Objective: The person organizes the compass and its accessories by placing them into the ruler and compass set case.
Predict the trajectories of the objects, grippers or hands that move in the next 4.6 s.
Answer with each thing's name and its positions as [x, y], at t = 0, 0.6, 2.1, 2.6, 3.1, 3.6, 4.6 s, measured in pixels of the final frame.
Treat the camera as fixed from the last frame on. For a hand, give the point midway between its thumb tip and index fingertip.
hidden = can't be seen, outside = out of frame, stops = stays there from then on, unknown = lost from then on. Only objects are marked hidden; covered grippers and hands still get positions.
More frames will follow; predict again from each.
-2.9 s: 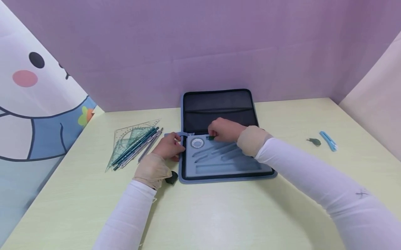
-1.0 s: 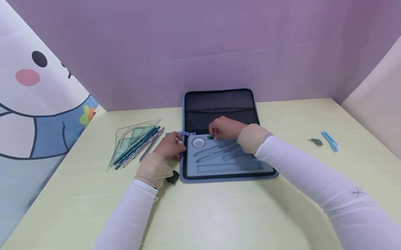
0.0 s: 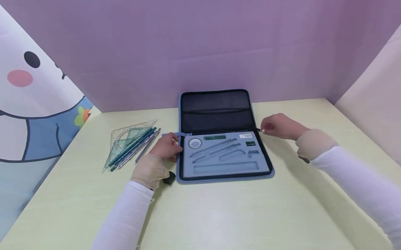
green angled compass attachment: hidden hidden [288, 139] [270, 142] [256, 149] [251, 152] [250, 154]
right hand: [262, 132] [298, 133] [289, 141] [270, 143] [257, 150] [253, 153] [251, 154]

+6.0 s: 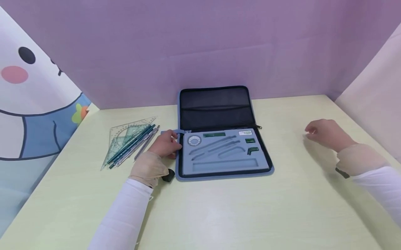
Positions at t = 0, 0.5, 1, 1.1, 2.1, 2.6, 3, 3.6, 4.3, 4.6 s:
blue utility knife: hidden hidden hidden [312, 136] [270, 140] [251, 145] [240, 148] [231, 153] stops

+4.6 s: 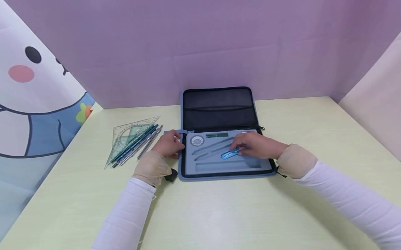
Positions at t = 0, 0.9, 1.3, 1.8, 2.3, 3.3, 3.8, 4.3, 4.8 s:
right hand: [234, 153] [233, 153] [232, 153] [232, 153] [239, 147] [263, 140] stops

